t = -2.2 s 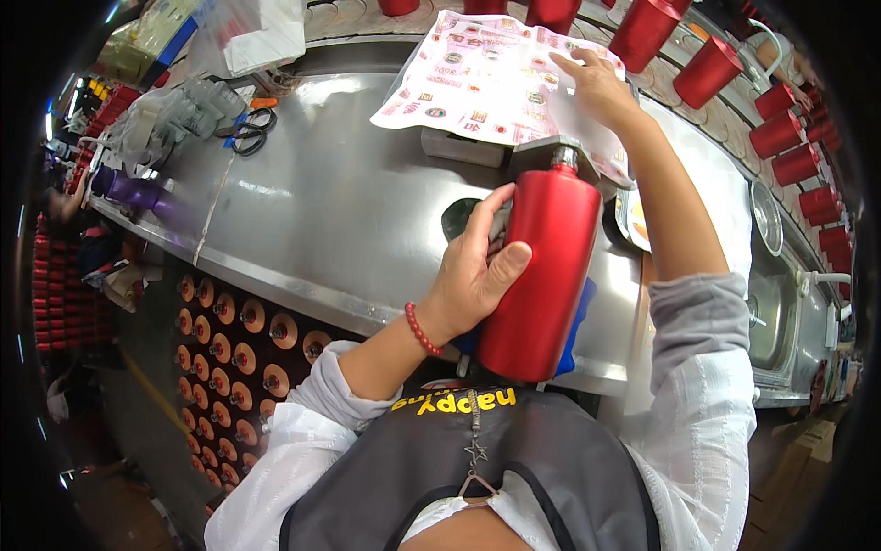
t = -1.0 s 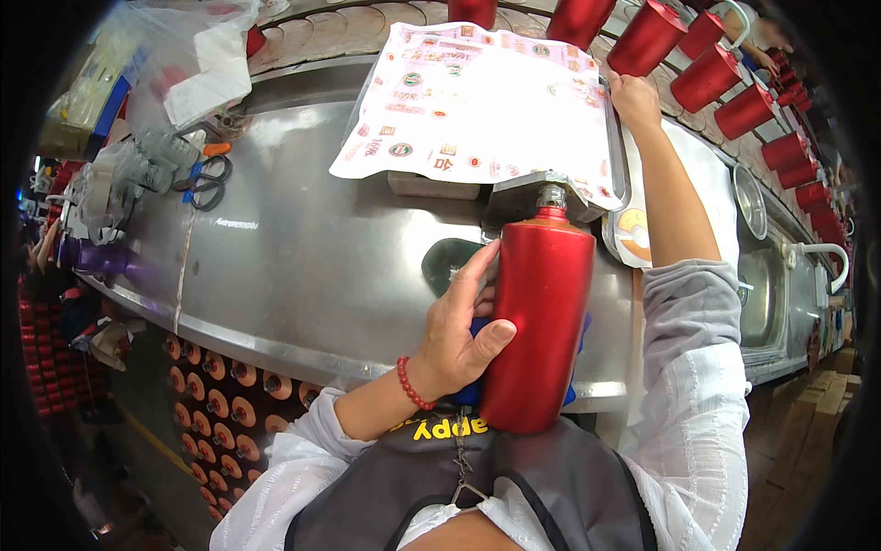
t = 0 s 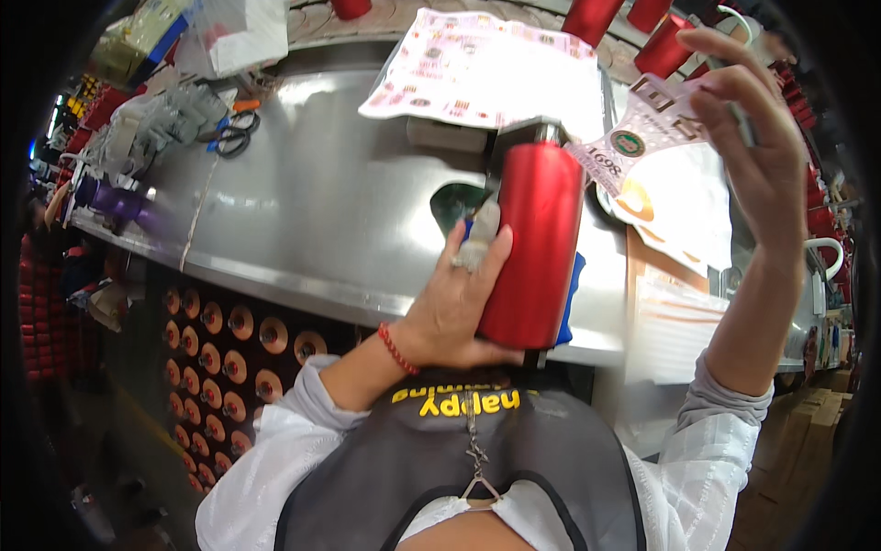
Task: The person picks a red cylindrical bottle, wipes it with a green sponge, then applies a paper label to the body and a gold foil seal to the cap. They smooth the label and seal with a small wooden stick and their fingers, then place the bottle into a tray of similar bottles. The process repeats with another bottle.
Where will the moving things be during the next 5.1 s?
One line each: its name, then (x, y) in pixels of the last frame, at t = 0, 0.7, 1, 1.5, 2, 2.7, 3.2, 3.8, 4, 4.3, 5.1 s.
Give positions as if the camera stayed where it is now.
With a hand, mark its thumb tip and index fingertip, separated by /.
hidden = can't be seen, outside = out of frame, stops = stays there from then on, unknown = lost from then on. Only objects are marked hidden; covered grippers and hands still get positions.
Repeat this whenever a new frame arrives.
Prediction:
printed label decal: (637, 135) (551, 253) (553, 259) stops
green scraper: (453, 205) (453, 205) (453, 205) (453, 205) (453, 205) (453, 205) (453, 205) (453, 205) (453, 205) (453, 205) (472, 204)
left hand: (525, 365)/(513, 230) (532, 319)/(495, 205) (544, 292)/(533, 197) (554, 264)/(553, 176) (549, 267)/(550, 183) (545, 303)/(559, 206) (536, 316)/(554, 211) (540, 319)/(556, 211) (529, 322)/(547, 213) (521, 336)/(550, 215) (469, 224)/(461, 180)
right hand: (704, 105)/(703, 103) (567, 177)/(579, 170) (592, 177)/(590, 153) (563, 235)/(573, 183) (557, 248)/(567, 193) (556, 272)/(571, 204) (545, 291)/(565, 217) (548, 292)/(571, 211) (548, 311)/(574, 219) (547, 340)/(576, 214) (563, 204)/(574, 187)

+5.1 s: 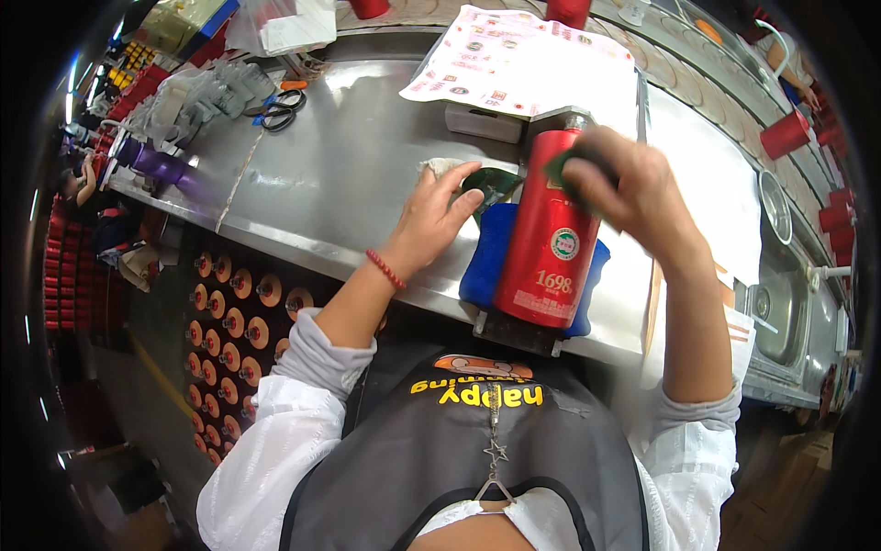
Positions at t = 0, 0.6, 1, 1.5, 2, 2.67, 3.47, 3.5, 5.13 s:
green scraper: (490, 187) (462, 172) (492, 183) (514, 274) (528, 213) (528, 159) (485, 253) (486, 254) (459, 197)
green scraper: (578, 165) (604, 194) (618, 230) (576, 290) (596, 239) (614, 192) (588, 290) (576, 302) hidden
left hand: (487, 205)/(481, 166) (482, 175)/(465, 144) (510, 182)/(502, 158) (518, 279)/(509, 244) (524, 213)/(516, 183) (534, 157)/(528, 130) (484, 251)/(485, 218) (483, 251)/(484, 218) (457, 181)/(459, 164)
right hand: (573, 182)/(583, 166) (592, 174)/(605, 163) (626, 208)/(624, 190) (580, 286)/(592, 257) (600, 232)/(606, 207) (613, 174)/(613, 163) (580, 301)/(598, 282) (576, 314)/(590, 295) (688, 280)/(680, 257)

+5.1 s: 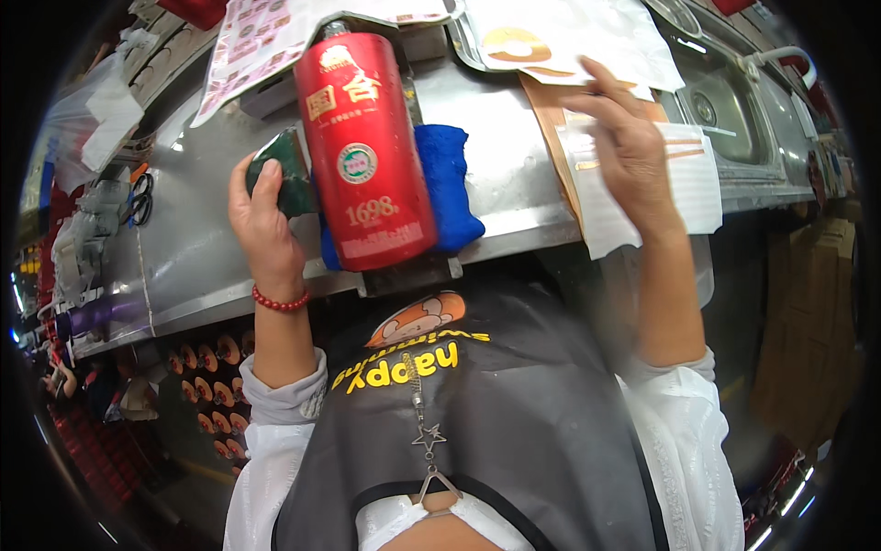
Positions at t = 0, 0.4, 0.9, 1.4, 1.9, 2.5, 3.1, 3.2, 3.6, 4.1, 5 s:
green scraper: (284, 174) (290, 183) (290, 198) stops
thin gold strip: hidden (637, 177) (607, 192) (409, 254) (401, 244) (402, 245) (403, 245) (401, 246) (403, 245) stops
left hand: (270, 162)/(269, 143) (277, 179)/(276, 168) (299, 213)/(288, 175) (378, 259)/(361, 262) (357, 247)/(357, 258) (362, 252)/(354, 258) (363, 251)/(351, 257) (362, 251)/(350, 257) (361, 252)/(350, 258) (365, 252)/(355, 259) (359, 245)/(356, 242)
right hand: (593, 117)/(569, 95) (649, 182)/(640, 164) (621, 202)/(622, 199) (441, 253)/(456, 240) (437, 234)/(456, 229) (438, 232)/(457, 228) (435, 232)/(456, 229) (434, 233)/(456, 230) (435, 235)/(456, 232) (436, 234)/(460, 232) (437, 233)/(470, 227)

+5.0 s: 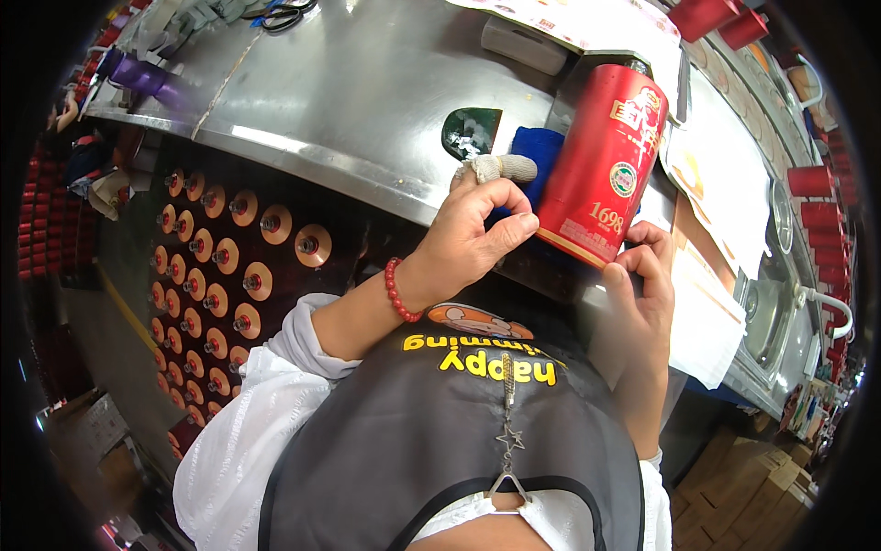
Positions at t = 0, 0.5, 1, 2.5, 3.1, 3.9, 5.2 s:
printed label decal: (625, 171) (625, 171) (625, 171) (596, 158) (579, 150) hidden hidden
thin gold strip: (570, 248) (580, 249) (592, 262) (603, 269) stops
left hand: (532, 224)/(522, 217) (513, 262)/(540, 224) (533, 269)/(575, 273) (538, 270)/(554, 286) (520, 259)/(549, 277) (539, 259)/(558, 275) (546, 260)/(570, 275)
right hand: (602, 263)/(614, 275) (609, 266)/(621, 277) (617, 262)/(607, 276) (635, 290)/(636, 301) (634, 284)/(634, 298) (627, 283)/(626, 296) (617, 276)/(615, 289)

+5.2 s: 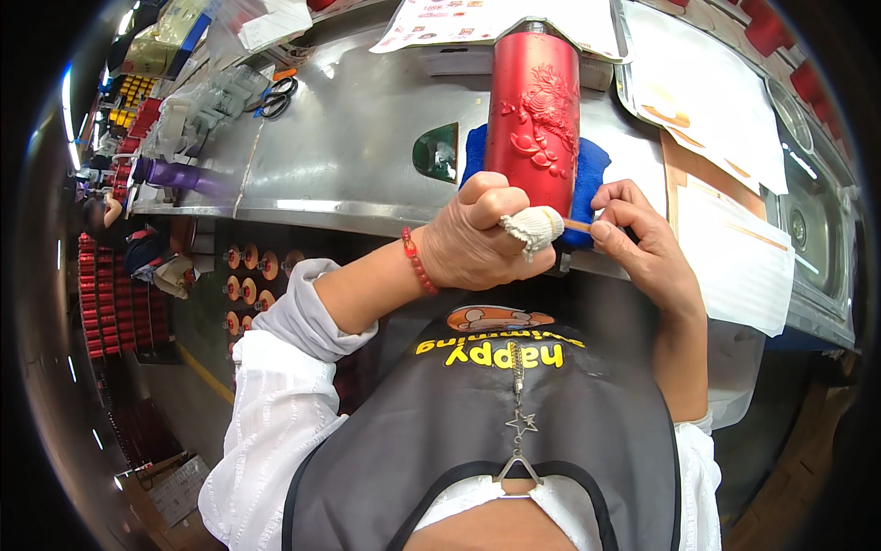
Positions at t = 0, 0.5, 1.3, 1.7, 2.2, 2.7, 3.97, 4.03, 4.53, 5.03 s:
red cylindrical bottle: (534, 131) (532, 128) (529, 129) (527, 130) (527, 130) (526, 130) (534, 122) (535, 120) (528, 164) (400, 223)
thin gold strip: (574, 226) (571, 224) (528, 218) (542, 221) (544, 222) (546, 222) hidden hidden (518, 244) (447, 289)
left hand: (522, 238)/(542, 244) (517, 240)/(536, 251) (516, 223)/(507, 161) (523, 208)/(506, 133) (527, 208)/(508, 129) (525, 211)/(505, 137) (555, 241)/(576, 241) (563, 242)/(582, 238) (543, 39)/(557, 68) (226, 232)/(249, 219)
right hand: (592, 231)/(602, 246) (586, 229)/(595, 240) (582, 234)/(582, 213) (572, 260)/(563, 220) (570, 259)/(559, 221) (570, 260)/(558, 221) (602, 247)/(605, 197) (600, 244)/(605, 191) (667, 28)/outside outside

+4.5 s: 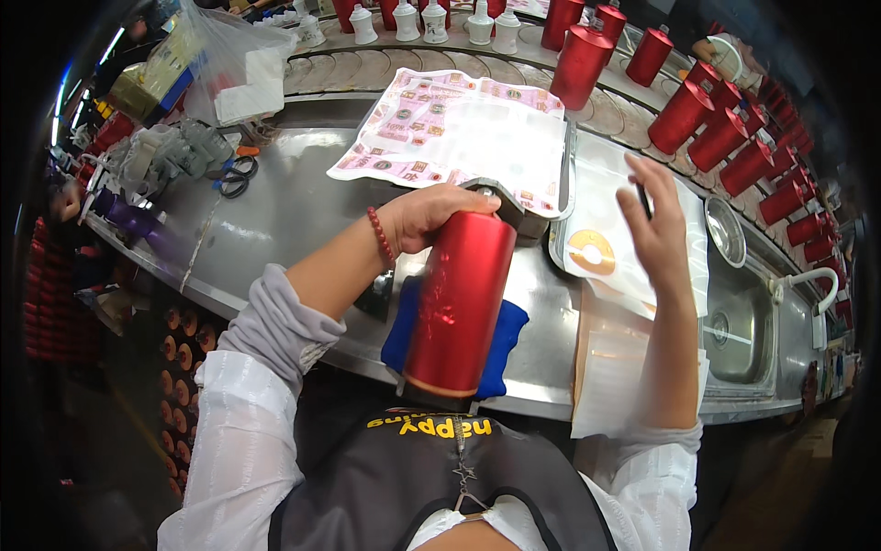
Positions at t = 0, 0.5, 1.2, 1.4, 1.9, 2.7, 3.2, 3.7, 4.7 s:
red cylindrical bottle: (460, 300) (338, 343) outside outside (190, 530) (190, 530) hidden hidden hidden
red cylindrical bottle: hidden hidden outside outside outside (277, 272) (285, 278) (332, 283) (333, 285)
green scraper: hidden hidden hidden hidden hidden (331, 215) (350, 202) stops
thin gold strip: (438, 390) (375, 442) hidden hidden hidden hidden hidden hidden hidden
gold foil ring seal: (591, 252) (591, 252) (591, 252) (591, 252) (591, 252) (591, 252) (591, 252) (591, 252) (692, 275)
left hand: (495, 198)/(502, 225) (191, 352)/(210, 342) outside outside (244, 545)/outside (305, 301)/(225, 254) (301, 305)/(235, 254) (341, 327)/(267, 258) (327, 322)/(255, 264)
right hand: (619, 192)/(628, 158) (578, 64)/(586, 54) (446, 246)/(449, 223) (462, 222)/(467, 200) (577, 45)/(576, 30) (264, 261)/(279, 233) (385, 254)/(376, 248) (657, 270)/(644, 258) (699, 280)/(706, 288)

